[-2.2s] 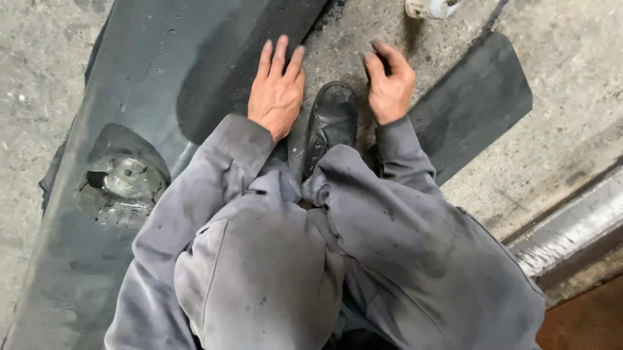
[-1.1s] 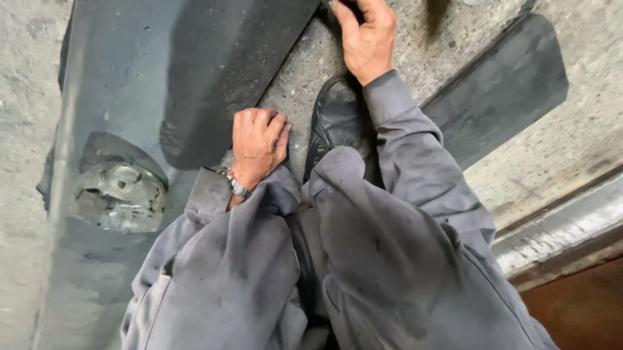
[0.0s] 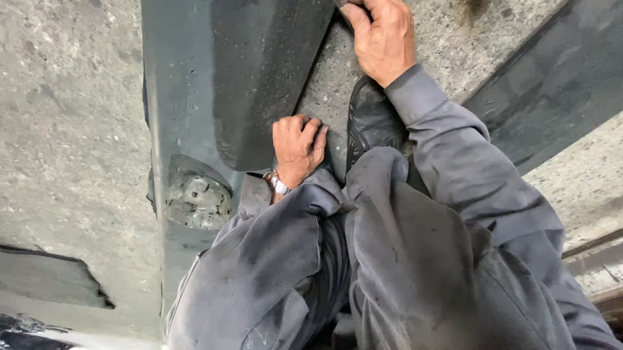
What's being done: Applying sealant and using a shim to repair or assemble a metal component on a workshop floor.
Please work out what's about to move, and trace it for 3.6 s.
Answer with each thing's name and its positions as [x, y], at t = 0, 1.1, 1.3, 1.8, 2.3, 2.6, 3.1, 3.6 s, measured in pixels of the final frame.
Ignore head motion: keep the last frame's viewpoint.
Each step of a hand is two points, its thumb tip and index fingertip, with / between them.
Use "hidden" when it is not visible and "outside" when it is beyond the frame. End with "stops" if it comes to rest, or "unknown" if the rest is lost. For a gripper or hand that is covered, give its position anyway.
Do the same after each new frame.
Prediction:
thin metal shim blade: [339, 4] [370, 37] [414, 32] [396, 18] outside outside outside outside
left hand: [325, 130]/[320, 124] [316, 127]/[306, 115] [314, 116]/[307, 92] [298, 31]/outside outside outside outside outside
right hand: [350, 9]/[352, 2] [373, 24]/[376, 18] [419, 22]/[423, 18] [404, 13]/[405, 2] outside outside outside outside

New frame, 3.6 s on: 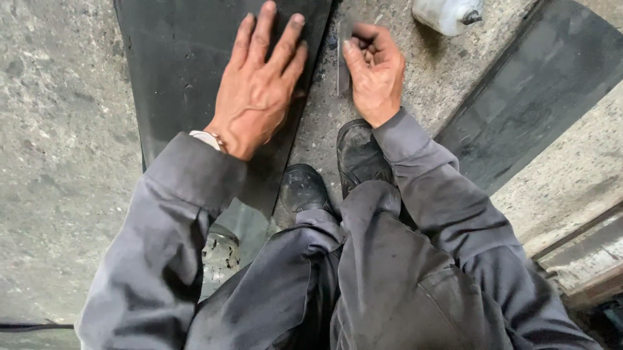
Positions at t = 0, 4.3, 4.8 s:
thin metal shim blade: [344, 58] [323, 82] [326, 70]
left hand: [287, 79]/[301, 41] [290, 41]/[289, 44] [248, 56]/[263, 44]
right hand: [347, 45]/[350, 29] [322, 62]/[326, 49] [328, 67]/[327, 57]

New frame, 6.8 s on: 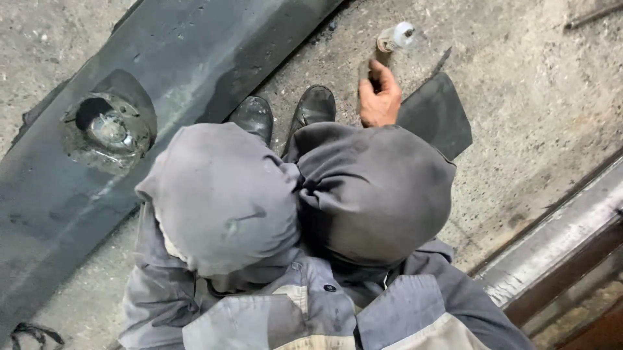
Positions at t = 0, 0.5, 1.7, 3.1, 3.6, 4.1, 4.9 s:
thin metal shim blade: [372, 74] [357, 65] [328, 59] [398, 84] [393, 145] [424, 139] [521, 263]
left hand: [222, 153]/[251, 142] [234, 155]/[264, 156] [271, 108]/[265, 72] unknown
right hand: [362, 72]/[368, 62] [359, 57]/[359, 51] [329, 54]/[330, 51] [394, 82]/[397, 82] [403, 139]/[416, 133] [437, 141]/[444, 138] [599, 346]/outside

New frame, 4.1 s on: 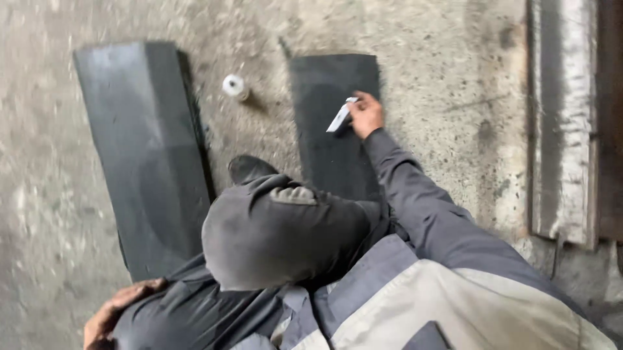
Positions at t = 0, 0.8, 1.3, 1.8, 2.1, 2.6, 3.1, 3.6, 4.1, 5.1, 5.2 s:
thin metal shim blade: [341, 116] [523, 98] outside hidden hidden hidden hidden hidden hidden hidden hidden
cut clear plastic bowl: [149, 309] [149, 309] [149, 309] [149, 309] [149, 309] [149, 309] [149, 309] [149, 309] [149, 309] [121, 276] [129, 282]
right hand: [347, 105]/[350, 95] outside outside outside [468, 55]/[446, 37] [177, 144]/[154, 142] [177, 159]/[154, 132] [188, 157]/[169, 144] [225, 137]/[224, 137] [182, 155]/[160, 137] [178, 137]/[158, 114]

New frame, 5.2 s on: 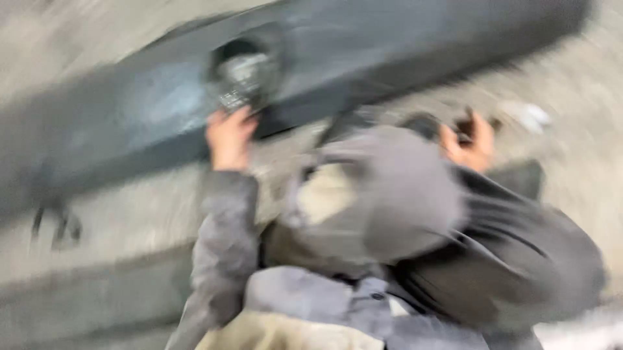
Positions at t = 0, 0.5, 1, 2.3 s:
small white glue bottle: [524, 116] [524, 116] [506, 124] [482, 131]
cut clear plastic bowl: [240, 76] [269, 79] [325, 90] [406, 106]
left hand: [244, 111]/[233, 105] [267, 116]/[253, 109] [318, 117]/[309, 96] [396, 116]/[399, 94]
right hand: [442, 129]/[472, 108] [492, 131]/[566, 133] [487, 121]/[533, 119] [451, 148]/[510, 117]

